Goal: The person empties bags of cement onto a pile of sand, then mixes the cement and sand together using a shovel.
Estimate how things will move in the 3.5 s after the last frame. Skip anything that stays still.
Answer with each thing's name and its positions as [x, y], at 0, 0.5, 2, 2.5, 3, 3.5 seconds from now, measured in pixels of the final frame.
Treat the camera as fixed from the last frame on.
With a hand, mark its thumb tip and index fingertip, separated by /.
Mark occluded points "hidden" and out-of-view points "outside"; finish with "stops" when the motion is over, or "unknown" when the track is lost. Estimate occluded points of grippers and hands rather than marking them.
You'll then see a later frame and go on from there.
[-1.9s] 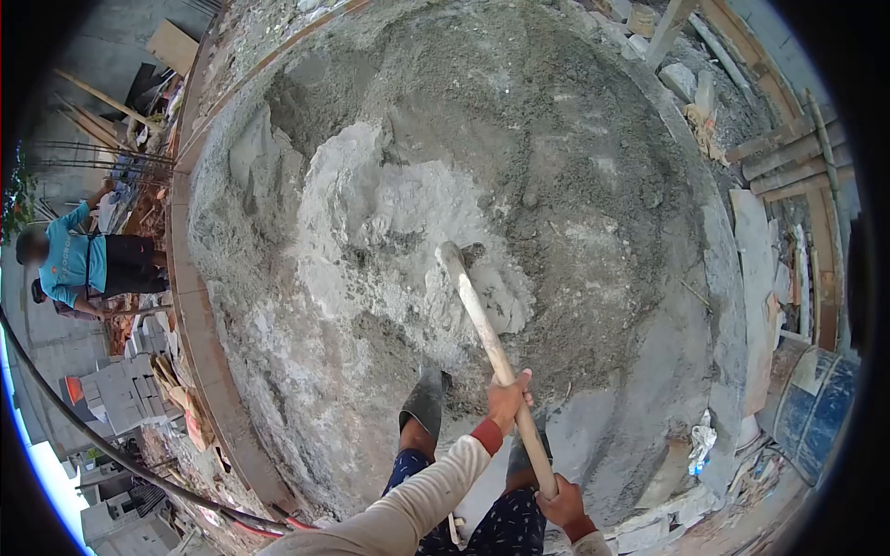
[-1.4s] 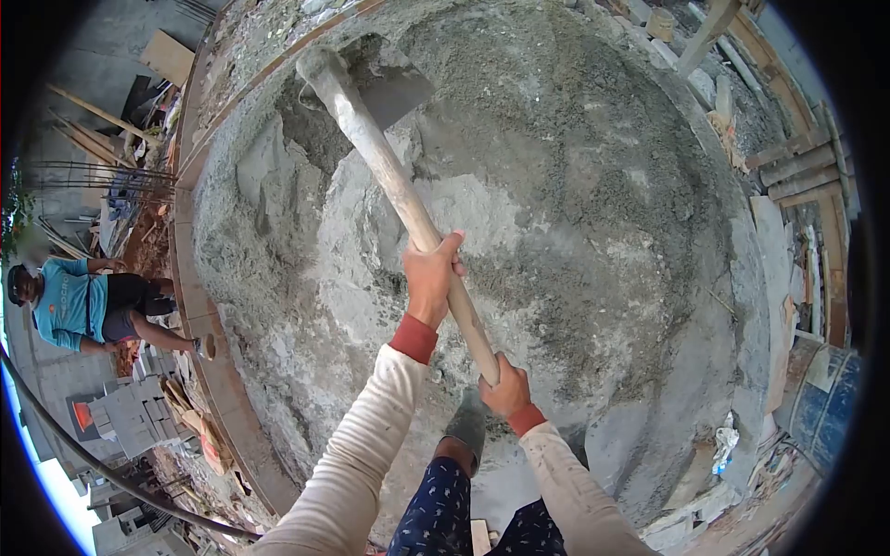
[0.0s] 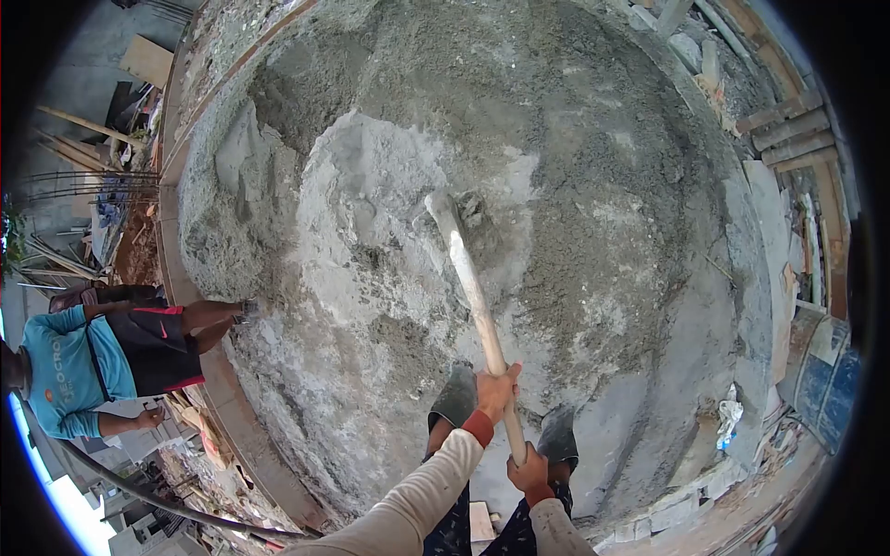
wooden-handled shovel (hoe): [477, 303] [364, 78] [545, 346] [423, 134] [374, 167] [424, 236]
left hand: [520, 357]/[511, 368] [395, 118]/[372, 114] [592, 392]/[585, 399] [449, 184]/[429, 182] [396, 213]/[381, 210] [456, 289]/[438, 286]
right hand: [510, 455]/[520, 447] [384, 208]/[398, 194] [605, 489]/[618, 470] [481, 346]/[488, 331] [390, 241]/[390, 246] [435, 360]/[445, 357]

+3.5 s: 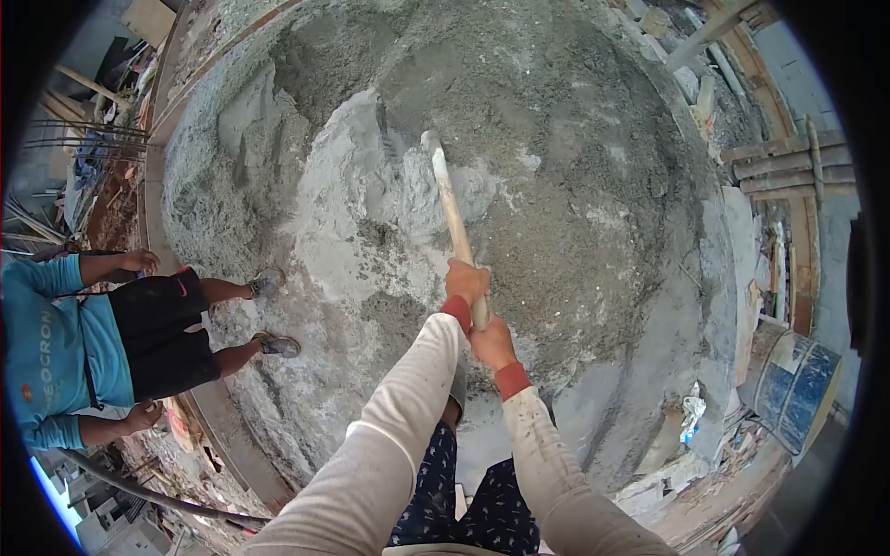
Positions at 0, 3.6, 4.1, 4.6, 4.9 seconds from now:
wooden-handled shovel (hoe): [453, 215] hidden hidden [303, 473] [292, 473]

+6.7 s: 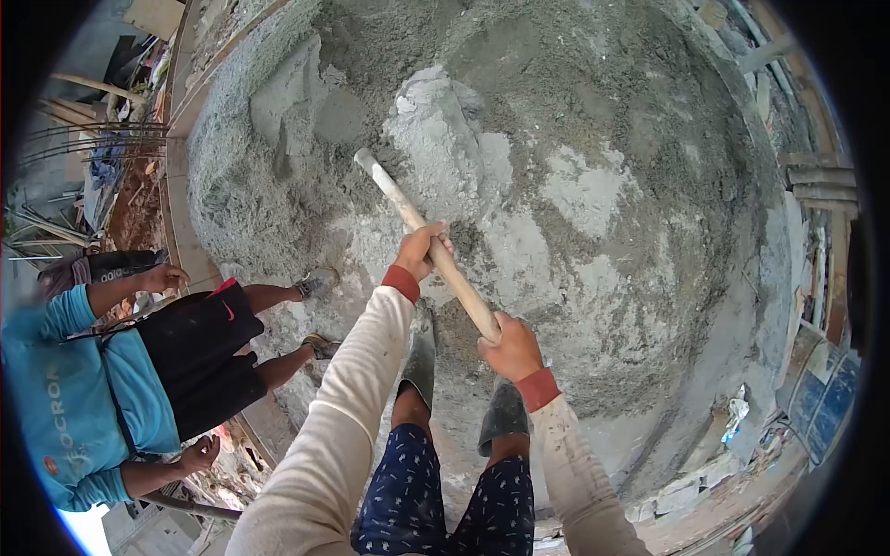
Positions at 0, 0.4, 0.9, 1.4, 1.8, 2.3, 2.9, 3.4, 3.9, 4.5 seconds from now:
wooden-handled shovel (hoe): [414, 222] [496, 297] [359, 60] [462, 174] [528, 310] [421, 49] [560, 223] [549, 304] [397, 75] [512, 251]
left hand: [445, 225]/[441, 234] [538, 339]/[532, 344] [394, 92]/[377, 92] [493, 210]/[487, 215] [565, 339]/[557, 346] [461, 88]/[436, 85] [584, 273]/[568, 271] [593, 351]/[582, 356] [416, 125]/[399, 119] [538, 287]/[529, 290]
right hand: [482, 340]/[491, 322] [551, 454]/[560, 445] [394, 190]/[407, 173] [501, 291]/[513, 274] [556, 472]/[568, 464] [464, 195]/[476, 177] [577, 359]/[589, 343] [552, 472]/[564, 464] [391, 209]/[408, 194] [542, 385]/[554, 367]

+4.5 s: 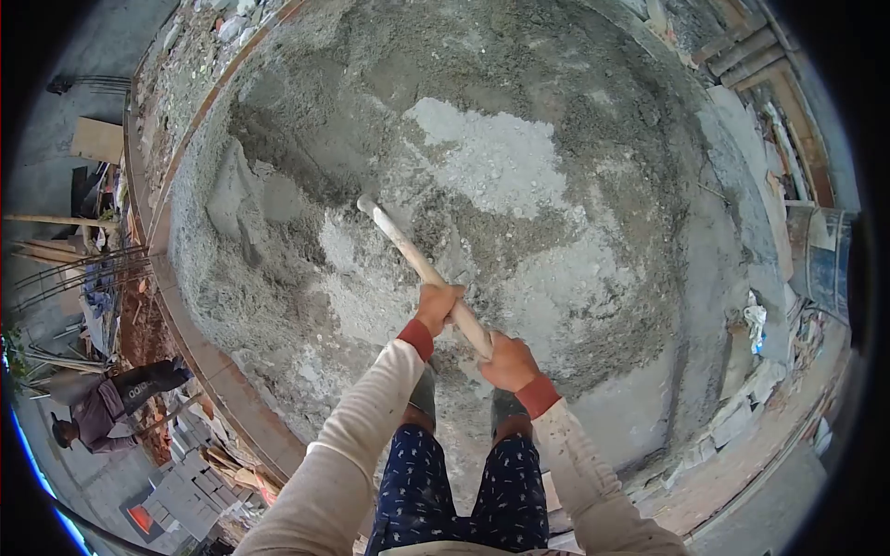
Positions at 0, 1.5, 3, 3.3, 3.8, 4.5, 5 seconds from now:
wooden-handled shovel (hoe): [420, 264] [326, 248] [337, 212] [396, 261] [512, 331] [205, 315] [306, 298]
left hand: [458, 284]/[454, 290] [347, 263]/[338, 265] [368, 248]/[351, 244] [437, 292]/[420, 294] [548, 334]/[543, 345] [224, 308]/[225, 316] [335, 309]/[327, 313]
right hand: [481, 364]/[491, 346] [359, 328]/[366, 319] [365, 293]/[372, 280] [439, 349]/[446, 331] [611, 473]/[621, 460] [339, 388]/[334, 371] [367, 360]/[370, 347]

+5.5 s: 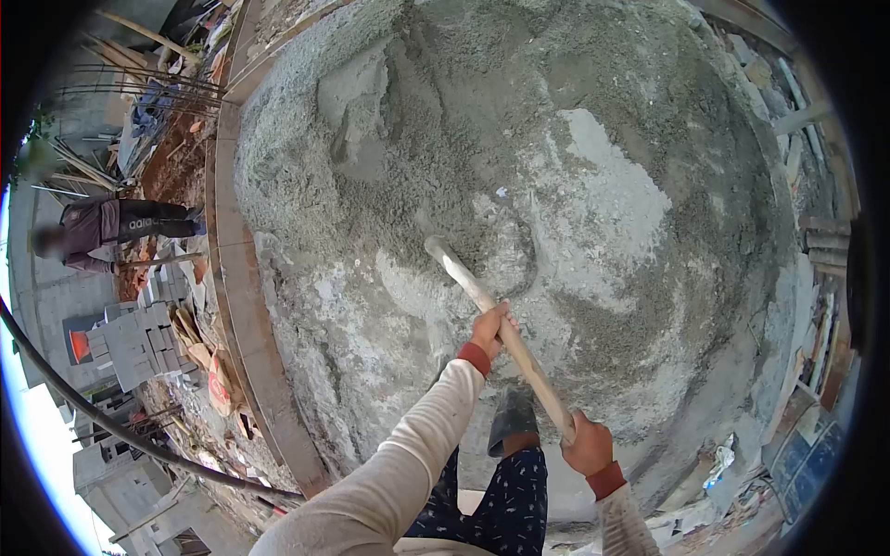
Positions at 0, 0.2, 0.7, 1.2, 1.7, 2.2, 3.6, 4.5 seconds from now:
wooden-handled shovel (hoe): [483, 300] [546, 362] [331, 294] [407, 305] [549, 394] [458, 303] [528, 327] outside
left hand: [511, 307]/[511, 316] [575, 385]/[571, 394] [355, 301]/[349, 303] [444, 330]/[441, 332] [575, 400]/[572, 403] [511, 340]/[500, 343] [534, 352]/[529, 351] [434, 2]/outside
right hand: [564, 440]/[571, 423] [593, 518]/[606, 502] [386, 394]/[393, 385] [436, 382]/[442, 379] [585, 542]/[596, 533] [533, 471]/[545, 460] [511, 478]/[526, 467] [390, 120]/[404, 112]

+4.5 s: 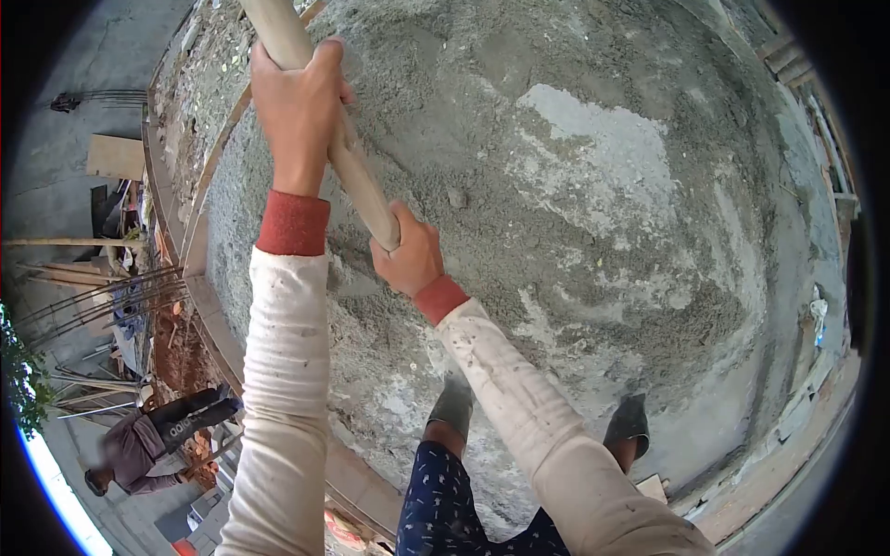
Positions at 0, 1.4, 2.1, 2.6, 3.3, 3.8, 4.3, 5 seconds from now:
wooden-handled shovel (hoe): [285, 35] [658, 353] [447, 327] [617, 406] [535, 438] [433, 367] [595, 420] [491, 445]
left hand: [344, 48]/[318, 53] [710, 391]/[700, 398] [471, 347]/[454, 347] [625, 396]/[621, 400] [583, 439]/[579, 447] [443, 366]/[437, 369] [618, 417]/[611, 422] [521, 444]/[517, 446]
right hand: [381, 242]/[392, 222] [692, 514]/[702, 500] [497, 439]/[505, 425] [677, 482]/[681, 471] [655, 517]/[660, 503] [506, 446]/[508, 433] [677, 489]/[681, 477] [548, 501]/[551, 497]

